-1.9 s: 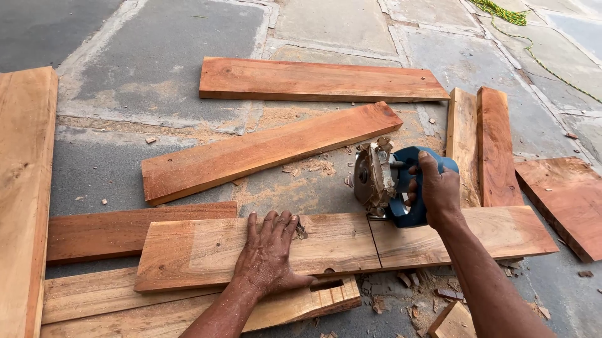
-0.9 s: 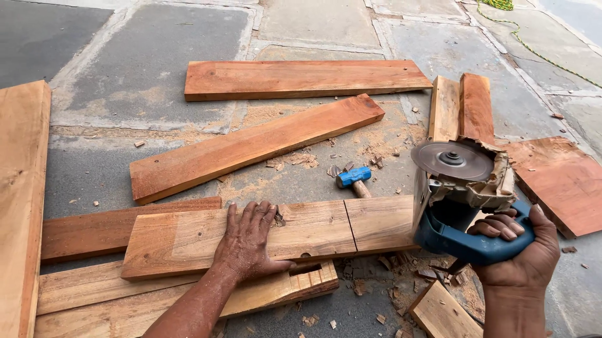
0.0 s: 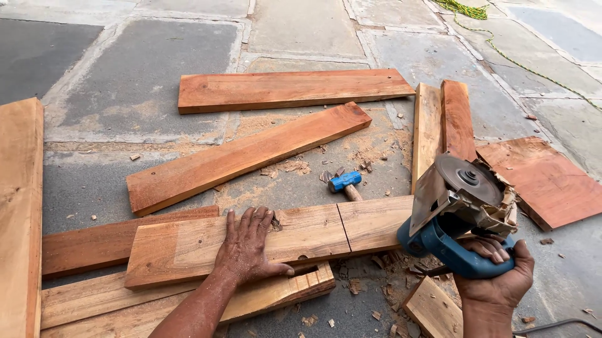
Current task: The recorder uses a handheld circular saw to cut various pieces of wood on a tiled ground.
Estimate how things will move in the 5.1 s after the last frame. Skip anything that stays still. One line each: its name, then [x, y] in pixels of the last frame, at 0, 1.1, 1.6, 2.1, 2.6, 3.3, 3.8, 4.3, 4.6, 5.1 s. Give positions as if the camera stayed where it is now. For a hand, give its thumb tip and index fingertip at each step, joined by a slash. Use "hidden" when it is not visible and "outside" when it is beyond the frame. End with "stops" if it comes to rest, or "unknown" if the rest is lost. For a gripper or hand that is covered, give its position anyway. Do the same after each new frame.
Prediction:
blue handheld circular saw: [461, 216] hidden hidden [511, 287] [486, 275] [465, 266] [437, 278] [423, 280] stops
wide wooden plank with swirling grain and a reddish face: [325, 233] [329, 232] [335, 230] [337, 251] [332, 258] [329, 229] [328, 234] [323, 235] stops
left hand: [293, 277]/[268, 212] [238, 265]/[223, 217] [246, 236]/[235, 199] [231, 298]/[218, 257] [276, 322]/[260, 248] [280, 281]/[259, 218] stops

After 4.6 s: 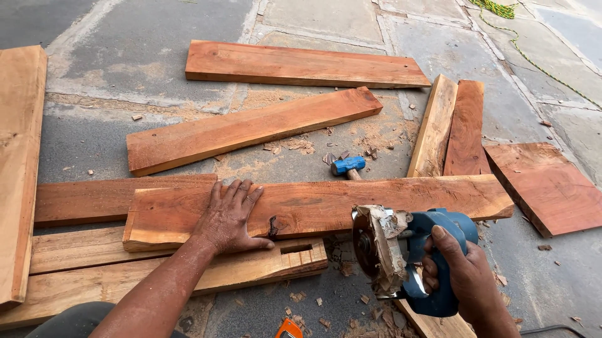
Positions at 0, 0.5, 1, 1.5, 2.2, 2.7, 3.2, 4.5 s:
blue handheld circular saw: [412, 256] [412, 256] [411, 254] [411, 249] [407, 243] [407, 242] [407, 240] [435, 232]
left hand: [272, 250]/[257, 187] [272, 250]/[257, 187] [273, 249]/[257, 187] [273, 249]/[257, 187] [272, 249]/[257, 187] [272, 249]/[257, 187] [273, 248]/[258, 186] [264, 199]/[227, 189]
right hand: [440, 230]/[428, 249] [437, 230]/[423, 246] [436, 227]/[422, 243] [433, 224]/[420, 240] [430, 219]/[419, 237] [430, 218]/[419, 236] [430, 214]/[416, 229] [495, 197]/[463, 214]

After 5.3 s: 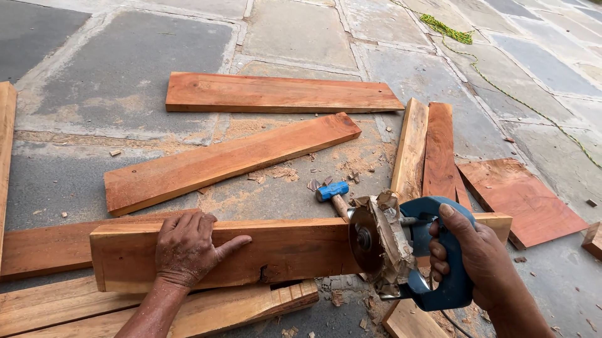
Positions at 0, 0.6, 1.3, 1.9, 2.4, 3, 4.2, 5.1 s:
blue handheld circular saw: [412, 249] [410, 246] [409, 244] [410, 243] [407, 238] [407, 246] [400, 283] [396, 280]
left hand: [248, 242]/[209, 228] [247, 243]/[210, 227] [247, 243]/[210, 228] [248, 242]/[211, 227] [248, 241]/[211, 228] [247, 240]/[208, 230] [225, 217]/[207, 227] [230, 217]/[209, 227]
right hand: [449, 208]/[434, 231] [443, 205]/[428, 226] [441, 204]/[428, 224] [439, 203]/[431, 226] [436, 200]/[426, 220] [436, 205]/[423, 224] [422, 251]/[413, 267] [418, 254]/[412, 272]

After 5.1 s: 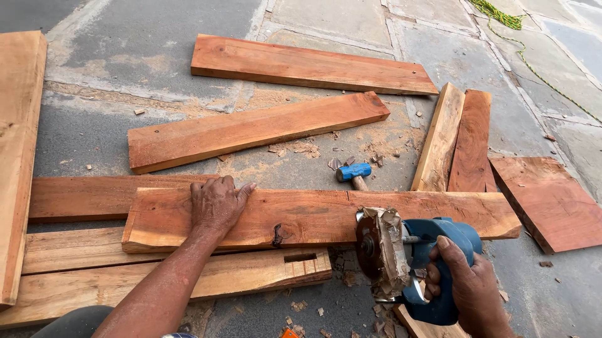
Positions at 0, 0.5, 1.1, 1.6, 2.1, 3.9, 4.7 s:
blue handheld circular saw: [416, 263] [414, 261] [410, 251] [407, 240] [405, 230] [540, 303] [540, 303]
wide wooden plank with swirling grain and a reddish face: [322, 218] [323, 218] [322, 218] [322, 219] [322, 218] [331, 214] [364, 225]
left hand: [254, 186]/[232, 194] [255, 186]/[233, 194] [255, 187]/[232, 194] [255, 188]/[232, 193] [254, 188]/[231, 191] [256, 185]/[231, 195] [267, 248]/[253, 178]
right hand: [443, 240]/[433, 257] [441, 239]/[431, 256] [436, 231]/[427, 247] [433, 220]/[423, 235] [432, 210]/[424, 226] outside/[511, 335] [444, 230]/[432, 221]

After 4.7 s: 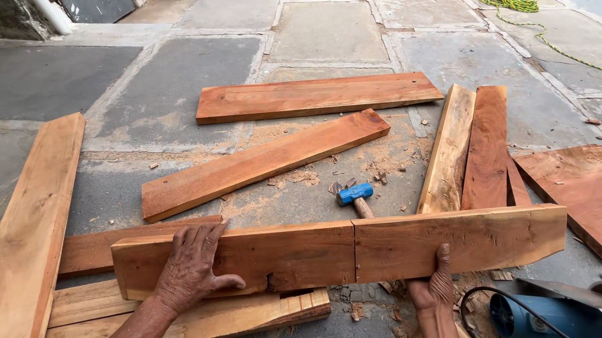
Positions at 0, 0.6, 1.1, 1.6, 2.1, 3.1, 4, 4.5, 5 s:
wide wooden plank with swirling grain and a reddish face: [348, 252] [486, 225] [341, 134] [459, 234] [521, 268] [251, 286] [259, 305] [249, 253] [313, 278]
short plank piece with a dark knot: hidden [235, 264] [231, 275] [246, 279] [365, 204] [500, 190] stops
left hand: [245, 287]/[225, 219] [246, 290]/[215, 230] [237, 300]/[211, 260] [212, 308]/[196, 270] [354, 217]/[327, 217] [59, 231]/[208, 185] [171, 227]/[162, 232] [157, 263]/[160, 280] outside
right hand: [444, 248]/[436, 238] [458, 245]/[505, 231] [364, 231]/[390, 200] [417, 288]/[448, 277] [433, 311]/[472, 302] outside/[306, 327] outside [359, 224]/[362, 221] outside/[350, 329]

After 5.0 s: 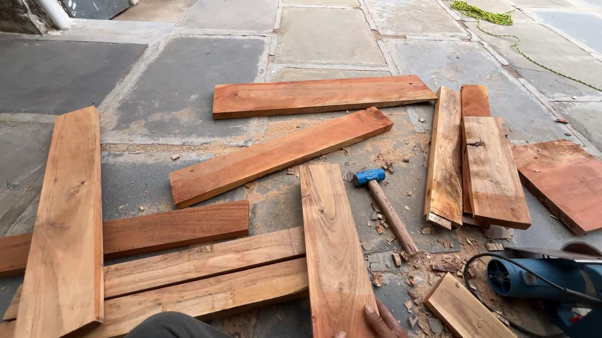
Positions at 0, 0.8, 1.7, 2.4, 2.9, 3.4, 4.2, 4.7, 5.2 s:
blue handheld circular saw: [552, 284] [552, 284] [552, 284] [552, 284] [552, 284] [552, 284] [552, 284] [570, 289] [567, 259]
wide wooden plank with swirling grain and a reddish face: [334, 252] [335, 252] [351, 225] [349, 199] [347, 202] [349, 201] [351, 199] [349, 199] [345, 196]
left hand: [310, 324]/[305, 327] [326, 305]/[299, 282] [353, 270]/[327, 254] [344, 222]/[321, 210] [341, 226]/[322, 214] [345, 226]/[326, 216] [348, 224]/[326, 215] [337, 224]/[321, 216] [337, 223]/[320, 216]
right hand: [368, 306]/[369, 295] [367, 325]/[368, 322] [373, 270]/[389, 278] [370, 240]/[377, 252] [389, 242]/[380, 254] [400, 269]/[399, 265] [493, 287]/[487, 287] [591, 331]/[579, 323] [574, 198]/[566, 197]

